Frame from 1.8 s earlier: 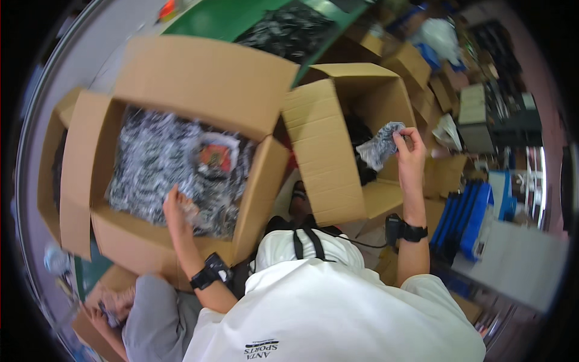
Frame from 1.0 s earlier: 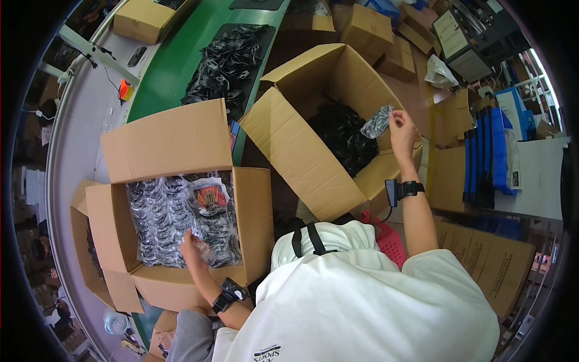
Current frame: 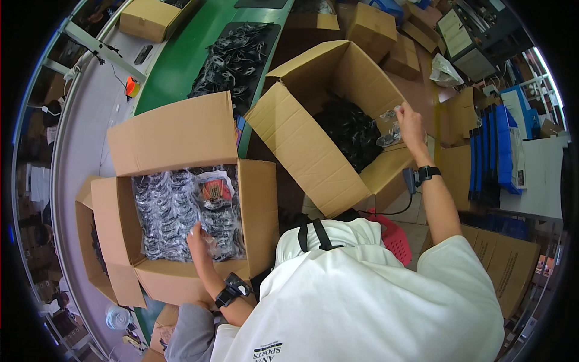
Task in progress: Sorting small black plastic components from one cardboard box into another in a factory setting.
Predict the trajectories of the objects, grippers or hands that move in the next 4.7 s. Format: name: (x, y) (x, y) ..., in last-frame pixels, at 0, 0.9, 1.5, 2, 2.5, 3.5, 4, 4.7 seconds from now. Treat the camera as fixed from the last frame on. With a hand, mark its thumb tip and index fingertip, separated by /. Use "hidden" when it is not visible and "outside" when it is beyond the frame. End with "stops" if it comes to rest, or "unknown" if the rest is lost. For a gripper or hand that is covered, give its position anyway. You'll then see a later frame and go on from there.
bunch of crumpled clear plastic bags: (208, 241) (230, 239) (238, 260) (216, 269) (207, 237) (231, 245) (239, 264) (193, 193)
small clear parts bag: (391, 129) (346, 159) hidden hidden hidden hidden hidden hidden
small clear parts bag: hidden hidden hidden (207, 193) (370, 124) (392, 138) (379, 125) (389, 140)
left hand: (196, 222)/(200, 233) (209, 212)/(227, 208) (214, 231)/(222, 246) (198, 244)/(207, 256) (193, 215)/(199, 228) (213, 215)/(218, 229) (216, 236)/(223, 246) (197, 189)/(190, 187)
right hand: (395, 109)/(401, 110) (352, 137)/(361, 140) (203, 210)/(210, 205) (203, 185)/(204, 178) (377, 113)/(376, 107) (384, 133)/(387, 119) (381, 133)/(379, 135) (400, 130)/(403, 132)

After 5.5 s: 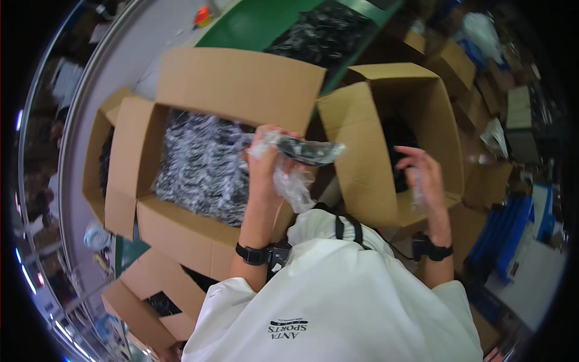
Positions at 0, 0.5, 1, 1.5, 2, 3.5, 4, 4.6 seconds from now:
bunch of crumpled clear plastic bags: (288, 181) (344, 188) (220, 187) (238, 132) (244, 172) (412, 154) (396, 188) (259, 212)
small clear parts bag: (309, 150) (419, 163) (444, 194) (428, 190) (413, 185) (444, 191) hidden hidden
small clear parts bag: hidden hidden (226, 130) (225, 126) (258, 127) (415, 166) hidden hidden
left hand: (276, 141)/(276, 130) (365, 161)/(369, 151) (225, 160)/(226, 160) (242, 133)/(234, 125) (236, 135)/(231, 138) (409, 153)/(417, 150) (405, 149)/(417, 155) (254, 174)/(262, 183)
right hand: (421, 153)/(403, 151) (442, 172)/(439, 170) (449, 171)/(451, 179) (434, 174)/(435, 175) (423, 161)/(419, 167) (456, 182)/(453, 180) (415, 160)/(408, 152) (256, 179)/(247, 168)

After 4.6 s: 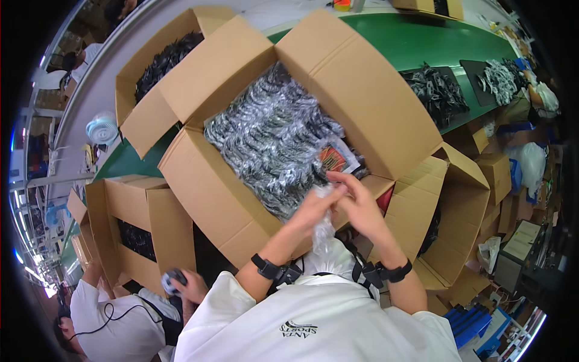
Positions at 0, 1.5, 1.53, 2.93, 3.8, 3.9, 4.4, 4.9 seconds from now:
bunch of crumpled clear plastic bags: (323, 222) (439, 239) (444, 244) (460, 253) (465, 256) (466, 255) (462, 253) (463, 249)
small clear parts bag: hidden (469, 237) (473, 242) (473, 261) (477, 262) (477, 262) (477, 265) (472, 263)
left hand: (341, 187)/(339, 197) (456, 242)/(466, 224) (462, 244)/(471, 231) (463, 253)/(468, 252) (468, 258)/(473, 257) (469, 257)/(473, 255) (465, 257)/(469, 254) (470, 250)/(470, 249)
right hand: (340, 192)/(336, 176) (461, 242)/(479, 226) (467, 245)/(482, 231) (473, 265)/(475, 265) (478, 268)/(478, 268) (476, 269)/(476, 268) (478, 270)/(477, 270) (482, 268)/(481, 270)

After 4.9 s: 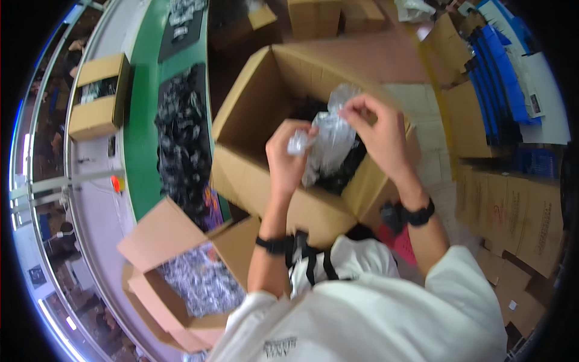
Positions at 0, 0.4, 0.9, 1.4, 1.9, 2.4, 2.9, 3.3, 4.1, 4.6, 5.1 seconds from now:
bunch of crumpled clear plastic bags: (303, 152) (299, 147) (265, 160) (261, 185) (266, 183) (289, 178) (295, 170) (281, 187) (271, 230) (236, 298) (233, 305)
small clear parts bag: (334, 131) (310, 143) hidden hidden hidden hidden hidden hidden hidden hidden hidden
small clear parts bag: hidden hidden hidden (313, 158) (323, 136) (320, 127) (297, 142) (280, 168) hidden hidden hidden
small clear parts bag: hidden hidden hidden hidden hidden hidden (332, 148) (338, 148) (286, 217) hidden hidden
left hand: (314, 132)/(310, 133) (272, 109)/(294, 106) (259, 142)/(252, 144) (262, 157)/(255, 164) (263, 158)/(258, 164) (292, 147)/(286, 140) (292, 149)/(284, 153) (276, 169)/(273, 168) (246, 196)/(270, 192) (223, 287)/(223, 282) (217, 292)/(212, 288)
right hand: (347, 113)/(354, 111) (295, 118)/(296, 113) (315, 133)/(317, 137) (310, 146)/(313, 143) (322, 129)/(324, 127) (339, 106)/(331, 105) (333, 155)/(343, 163) (340, 144)/(341, 155) (273, 227)/(268, 219) (221, 286)/(221, 279) (221, 265)/(215, 256)

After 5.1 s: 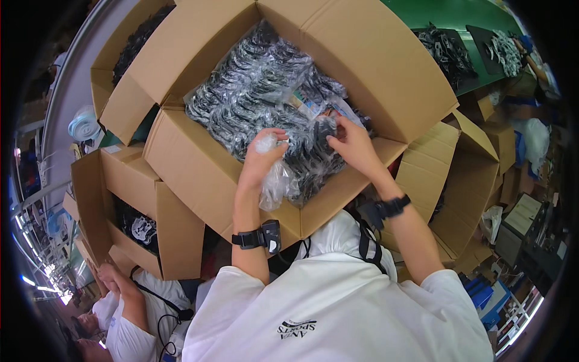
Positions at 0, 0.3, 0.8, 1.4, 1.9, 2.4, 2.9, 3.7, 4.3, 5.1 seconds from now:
bunch of crumpled clear plastic bags: (276, 176) (348, 199) (434, 237) (424, 201) (397, 187) (408, 189) (407, 193) (371, 199) (283, 173) (342, 182)
small clear parts bag: (323, 132) (402, 161) (463, 244) (469, 234) (472, 232) (474, 234) (469, 232) hidden hidden hidden
small clear parts bag: hidden hidden hidden hidden hidden hidden hidden hidden (329, 94) (386, 146)
left hand: (289, 147)/(284, 132) (385, 191)/(390, 155) (450, 245)/(459, 234) (447, 200)/(446, 191) (426, 174)/(421, 169) (435, 180)/(431, 173) (433, 186)/(428, 180) (397, 179)/(397, 160) (292, 154)/(291, 144) (375, 159)/(380, 123)
right hand: (330, 139)/(335, 126) (400, 175)/(416, 144) (473, 250)/(472, 245) (476, 240)/(477, 238) (480, 239)/(479, 239) (484, 239)/(481, 237) (480, 235)/(478, 232) (404, 165)/(405, 161) (335, 108)/(338, 88) (406, 175)/(407, 168)

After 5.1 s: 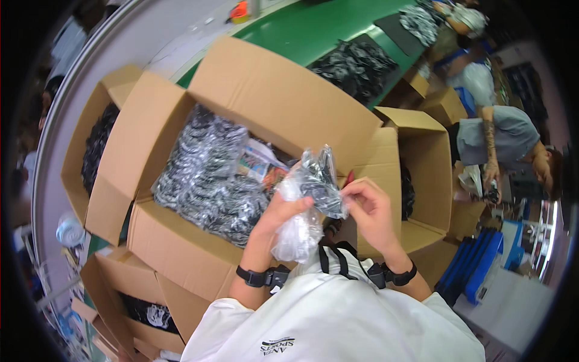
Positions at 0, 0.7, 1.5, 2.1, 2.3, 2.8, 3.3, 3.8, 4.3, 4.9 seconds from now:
bunch of crumpled clear plastic bags: (296, 226) (401, 228) (417, 196) (399, 189) (386, 190) (360, 201) (362, 203) (361, 217) (389, 215) (280, 239)
small clear parts bag: (321, 183) (427, 216) (453, 209) (442, 211) (417, 215) (419, 177) (395, 197) (403, 198) (416, 210) hidden
left hand: (313, 199)/(311, 164) (423, 216)/(428, 197) (429, 183)/(433, 176) (412, 174)/(409, 171) (399, 171)/(396, 167) (365, 177)/(362, 173) (364, 181)/(361, 176) (362, 193)/(359, 189) (393, 188)/(389, 188) (292, 228)/(285, 208)
right hand: (348, 198)/(346, 192) (440, 210)/(438, 202) (459, 210)/(460, 209) (453, 209)/(451, 210) (432, 196)/(430, 202) (430, 172)/(433, 182) (399, 174)/(401, 179) (407, 173)/(407, 174) (417, 205)/(417, 200) (277, 188)/(269, 189)

